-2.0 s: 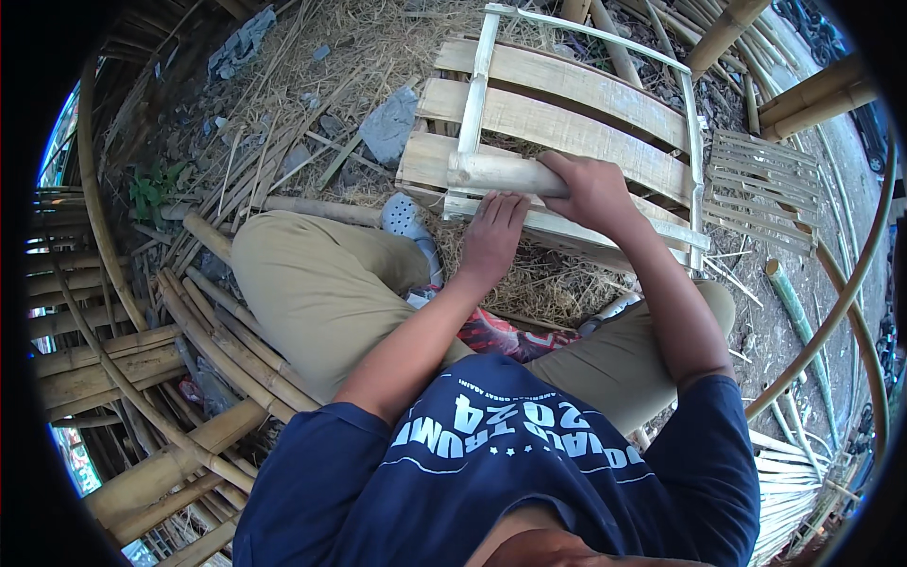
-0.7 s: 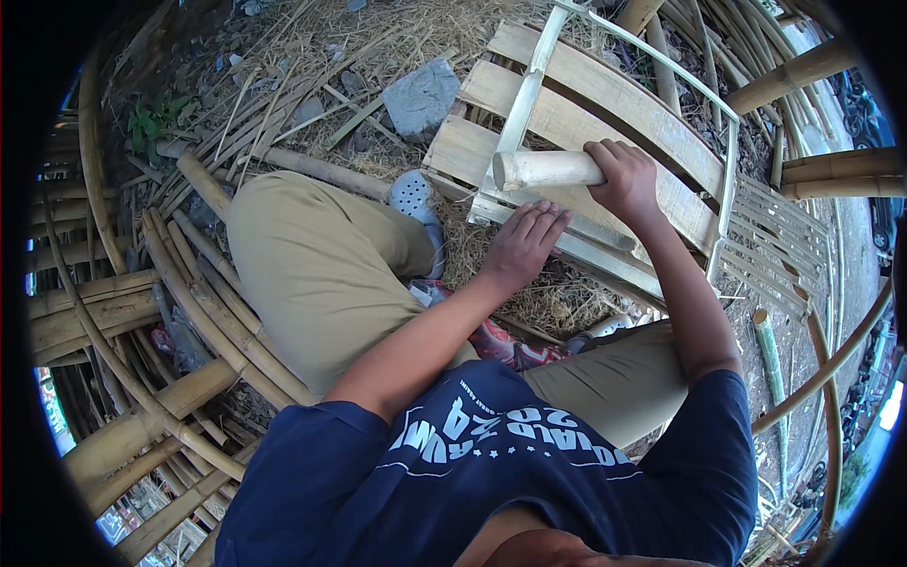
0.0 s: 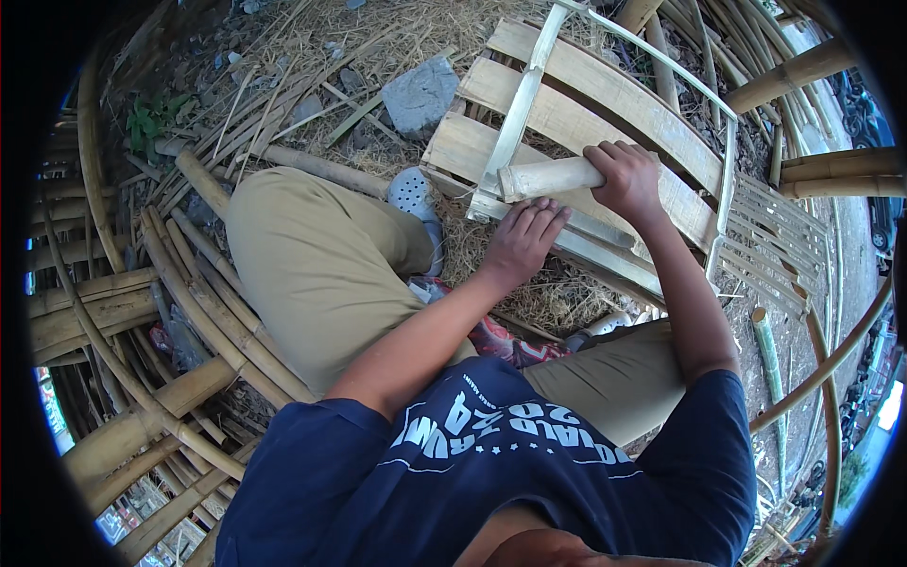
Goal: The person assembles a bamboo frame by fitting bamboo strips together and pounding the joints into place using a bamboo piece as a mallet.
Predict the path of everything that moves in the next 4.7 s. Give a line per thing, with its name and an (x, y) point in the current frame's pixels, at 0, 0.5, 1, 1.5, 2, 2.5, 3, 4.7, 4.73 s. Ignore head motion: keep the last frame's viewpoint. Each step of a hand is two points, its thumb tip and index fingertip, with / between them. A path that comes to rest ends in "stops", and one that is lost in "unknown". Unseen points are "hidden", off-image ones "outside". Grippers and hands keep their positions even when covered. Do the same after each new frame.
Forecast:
short thick bamboo mallet: (570, 174) (569, 171) (558, 173) (559, 153) (558, 172) (560, 175) (566, 154) (565, 173) (566, 173)

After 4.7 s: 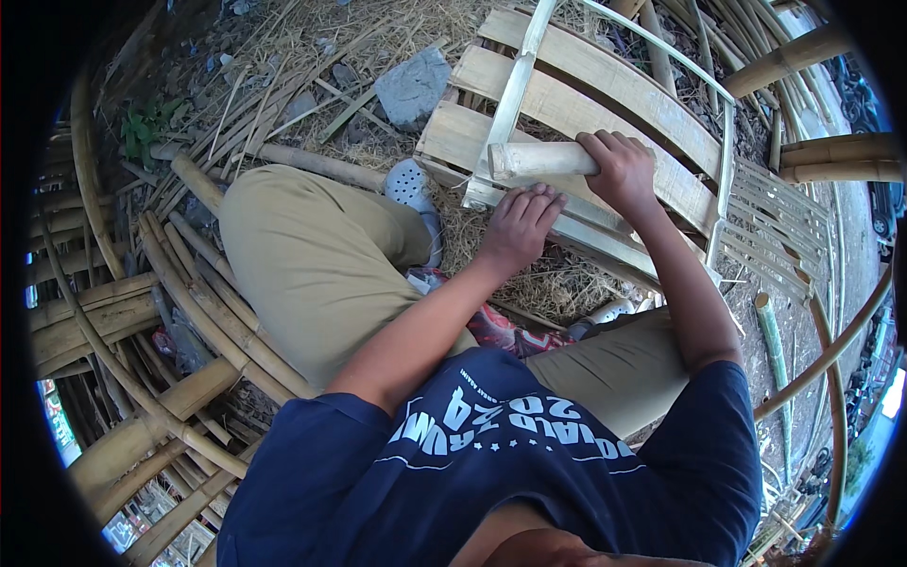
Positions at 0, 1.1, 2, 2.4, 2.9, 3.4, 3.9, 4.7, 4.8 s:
short thick bamboo mallet: (561, 159) (561, 162) (570, 154) (571, 164) (565, 159) (552, 168) (549, 186) (552, 173) (554, 172)
right hand: (588, 158)/(581, 139) (586, 158)/(579, 141) (601, 155)/(593, 137) (595, 163)/(585, 146) (598, 170)/(592, 148) (579, 197)/(575, 163) (581, 230)/(577, 188) (579, 217)/(579, 172) (580, 217)/(581, 172)

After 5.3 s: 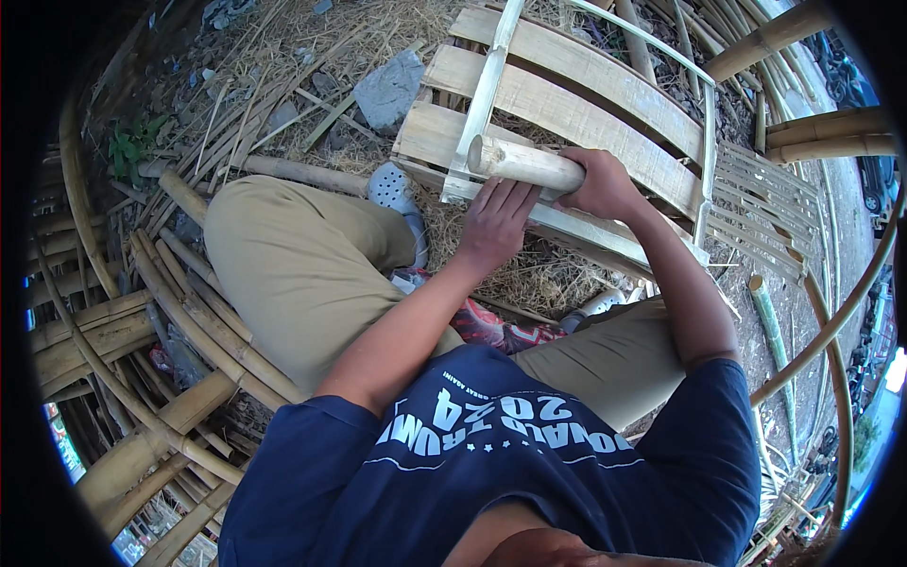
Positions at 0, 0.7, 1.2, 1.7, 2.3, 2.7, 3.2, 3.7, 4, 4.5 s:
short thick bamboo mallet: (531, 164) (531, 164) (535, 159) (531, 139) (531, 146) (539, 123) (537, 139) (536, 114) (544, 143) (556, 141)
right hand: (558, 207)/(556, 161) (559, 204)/(554, 162) (558, 198)/(554, 156) (553, 159)/(554, 133) (556, 157)/(551, 127) (555, 135)/(560, 110) (555, 149)/(552, 123) (561, 128)/(557, 105) (559, 144)/(548, 126) (569, 139)/(559, 123)

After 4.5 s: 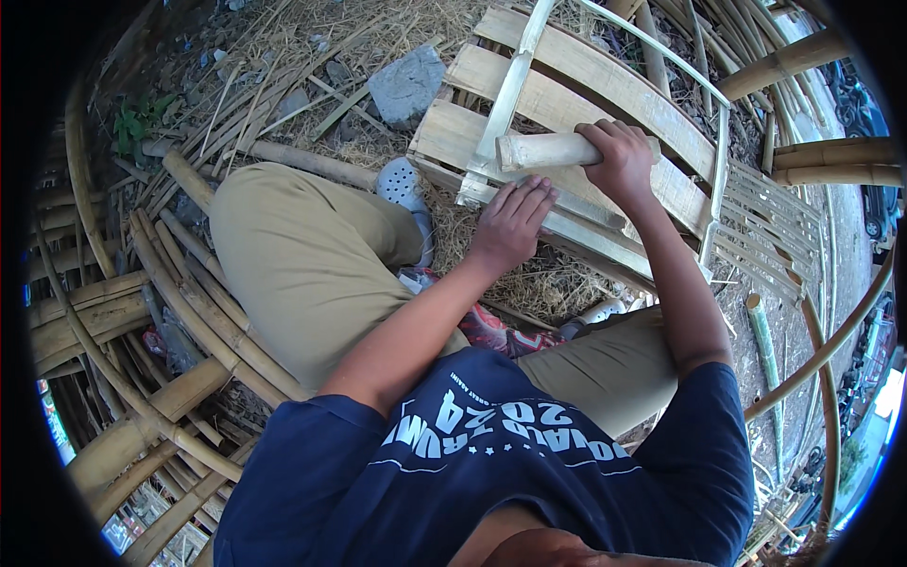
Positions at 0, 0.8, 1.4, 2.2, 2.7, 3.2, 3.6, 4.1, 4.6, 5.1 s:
short thick bamboo mallet: (572, 150) (565, 154) (566, 152) (554, 154) (544, 125) (559, 127) (637, 160) (686, 274) (663, 272) (694, 250)
left hand: (540, 222)/(551, 190) (541, 224)/(551, 192) (536, 220)/(549, 192) (539, 224)/(550, 192) (536, 222)/(549, 193) (537, 220)/(550, 192) (554, 233)/(556, 191) (451, 127)/(447, 114) (461, 145)/(458, 134) (490, 171)/(486, 163)
right hand: (586, 149)/(578, 132) (584, 154)/(571, 136) (582, 152)/(570, 134) (567, 155)/(561, 136) (567, 141)/(565, 115) (578, 168)/(584, 135) (624, 212)/(641, 195) (671, 255)/(673, 261) (639, 261)/(644, 260) (670, 238)/(679, 241)

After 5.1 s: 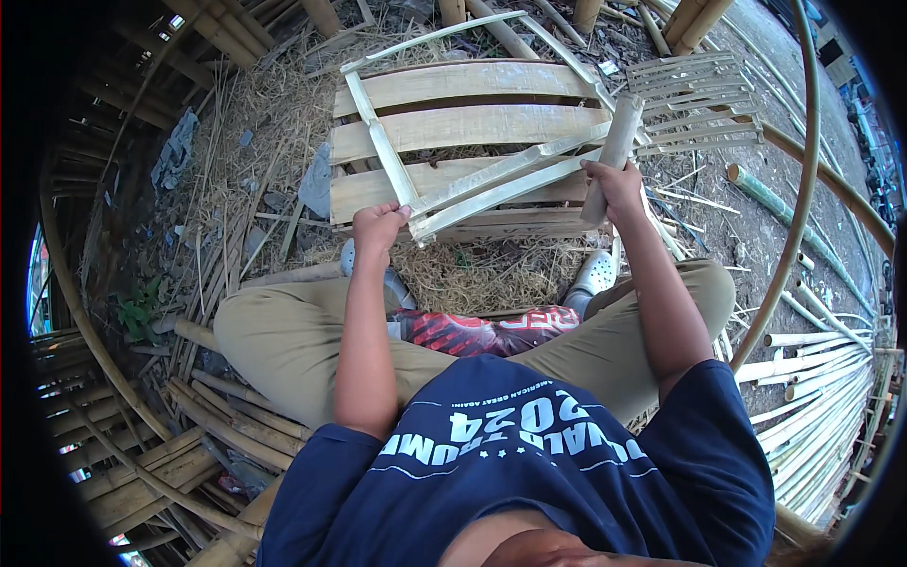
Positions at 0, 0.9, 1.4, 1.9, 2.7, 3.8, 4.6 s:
short thick bamboo mallet: (612, 159) (560, 126) (504, 205) (500, 212) (495, 208) (485, 201) (487, 207)
rectangular frame of bamboo strips: (490, 113) (477, 108) (476, 111) (474, 112) stops
left hand: (404, 208)/(401, 205) (441, 205)/(428, 188) (446, 214)/(443, 203) (444, 219)/(437, 205) (444, 224)/(435, 208) (446, 221)/(433, 206) (447, 222)/(431, 216)
right hand: (582, 164)/(597, 161) (551, 161)/(570, 146) (515, 242)/(528, 219) (511, 250)/(525, 225) (509, 245)/(520, 221) (507, 238)/(515, 209) (511, 245)/(522, 216)

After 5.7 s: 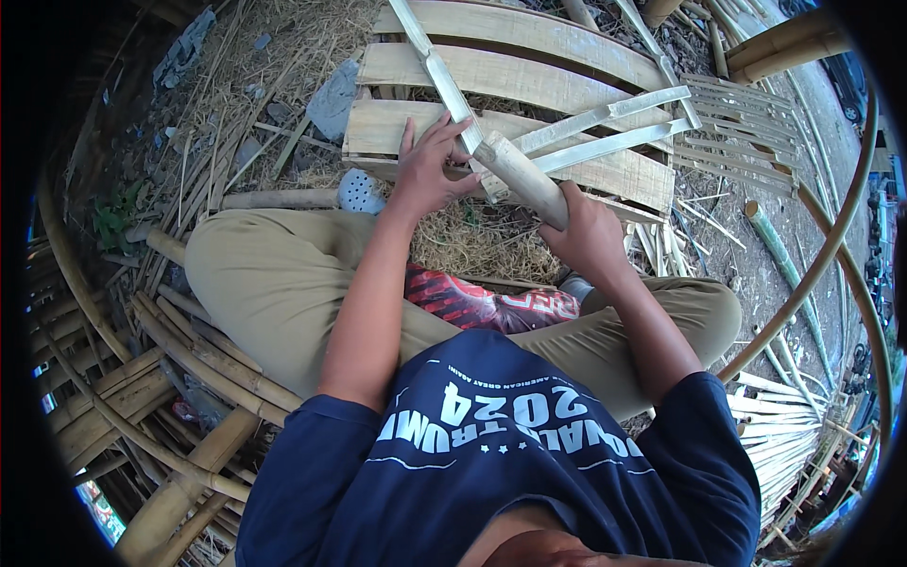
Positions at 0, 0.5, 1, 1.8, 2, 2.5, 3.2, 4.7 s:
left hand: (475, 177)/(460, 165) (476, 176)/(462, 164) (473, 177)/(472, 132) (476, 176)/(462, 166) stops
right hand: (545, 228)/(561, 200) (551, 220)/(568, 193) (552, 224)/(568, 199) (551, 218)/(570, 195) (558, 208)/(579, 177) (556, 216)/(569, 184) (565, 210)/(571, 170) (571, 201)/(566, 158)

